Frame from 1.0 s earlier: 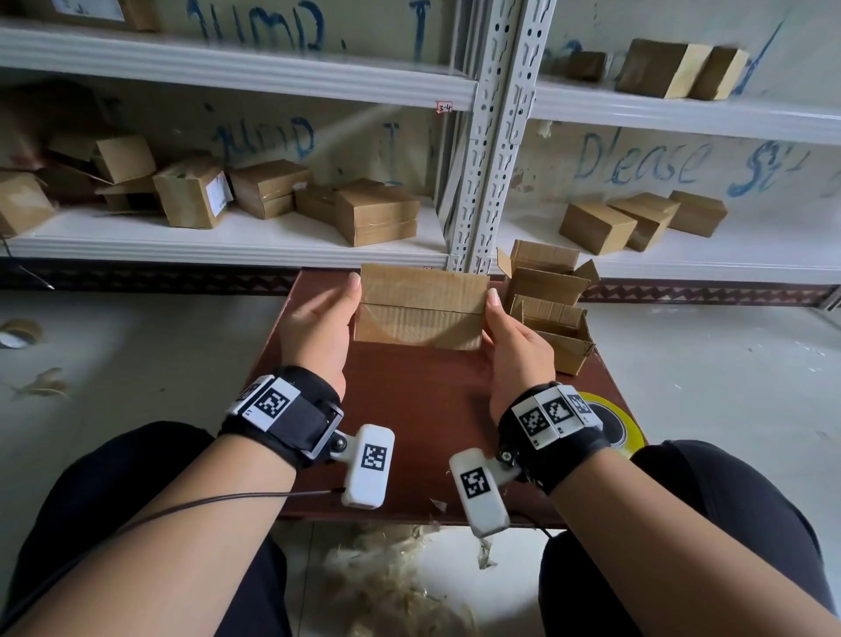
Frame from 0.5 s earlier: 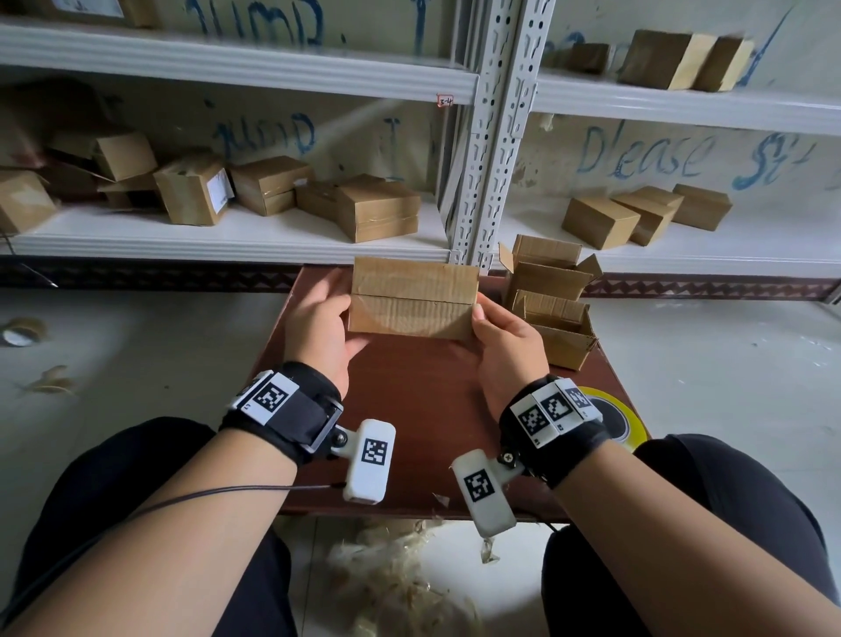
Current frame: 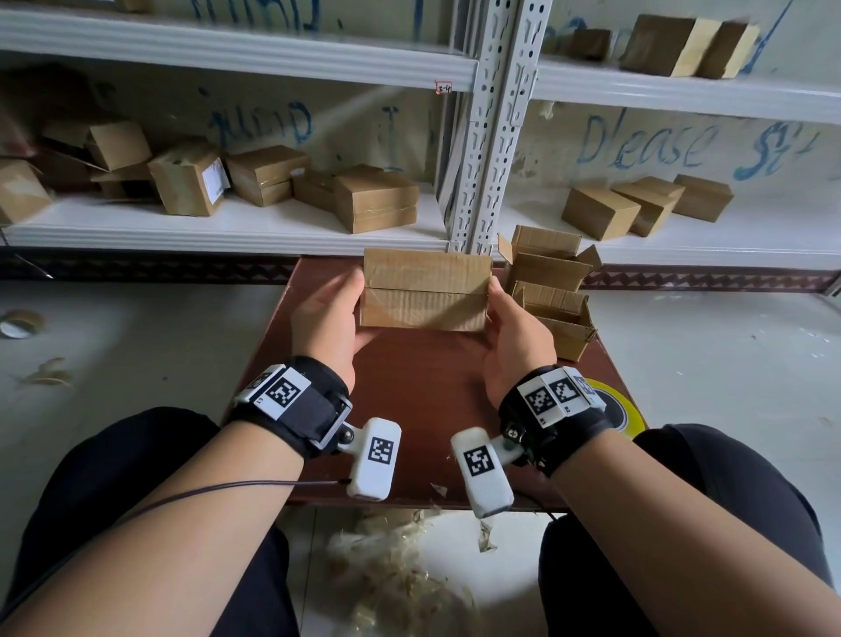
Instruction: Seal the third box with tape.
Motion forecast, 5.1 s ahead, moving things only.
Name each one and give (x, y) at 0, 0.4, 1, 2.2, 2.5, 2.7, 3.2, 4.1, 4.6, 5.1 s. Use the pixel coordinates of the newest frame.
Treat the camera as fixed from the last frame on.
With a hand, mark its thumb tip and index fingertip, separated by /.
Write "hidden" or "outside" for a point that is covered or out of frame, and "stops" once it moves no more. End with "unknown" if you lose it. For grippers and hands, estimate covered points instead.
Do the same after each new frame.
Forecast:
small brown cardboard box: (424, 290) (424, 291) (422, 286) (421, 288) (422, 284) (424, 293) (417, 294) (414, 315) (409, 376) (411, 385)
left hand: (362, 273)/(365, 263) (365, 270)/(366, 264) (361, 283)/(362, 258) (363, 281)/(364, 264) (359, 294)/(362, 260) (356, 283)/(365, 263) (359, 264)/(358, 262) (378, 290)/(362, 297) (368, 329)/(348, 360) (370, 336)/(361, 377)
right hand: (483, 283)/(474, 288) (482, 287)/(474, 287) (484, 294)/(470, 283) (479, 295)/(466, 288) (482, 314)/(470, 281) (478, 293)/(470, 294) (472, 291)/(465, 308) (450, 301)/(461, 325) (440, 344)/(468, 360) (442, 347)/(458, 393)

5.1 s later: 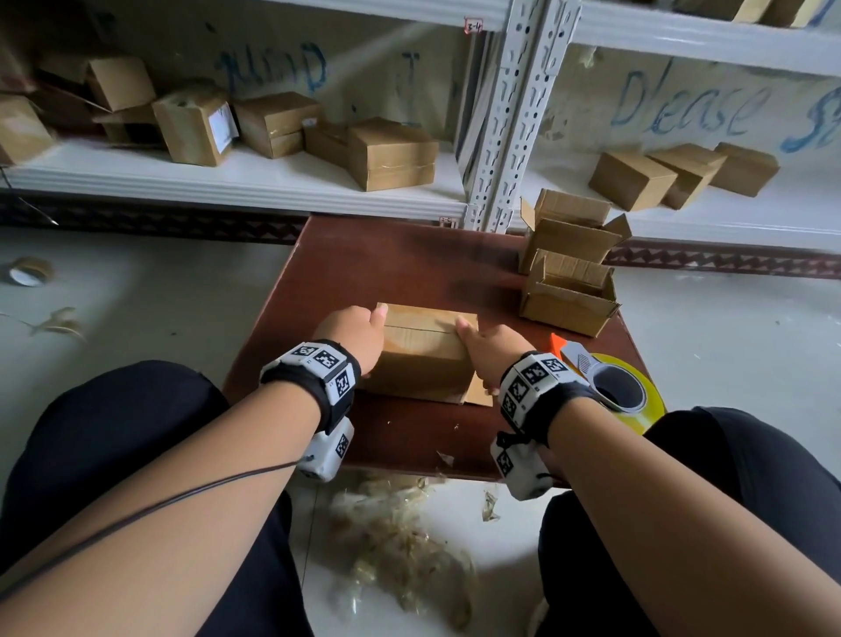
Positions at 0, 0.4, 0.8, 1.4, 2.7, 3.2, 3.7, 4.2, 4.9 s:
small brown cardboard box: (422, 352) (421, 341) (435, 338) (438, 310) (443, 298) (438, 335) (438, 335) (446, 313) (499, 292)
left hand: (382, 298)/(370, 341) (376, 290)/(359, 326) (415, 323)/(374, 302) (411, 289)/(381, 325) (407, 243)/(382, 273) (326, 206)/(340, 257) (295, 208)/(333, 245) (380, 238)/(393, 273) (464, 213)/(458, 246)
right hand: (457, 314)/(470, 362) (461, 306)/(460, 341) (458, 318)/(473, 312) (457, 283)/(484, 290) (508, 233)/(478, 267) (527, 235)/(503, 280) (560, 238)/(534, 253) (510, 244)/(496, 276) (547, 242)/(538, 266)

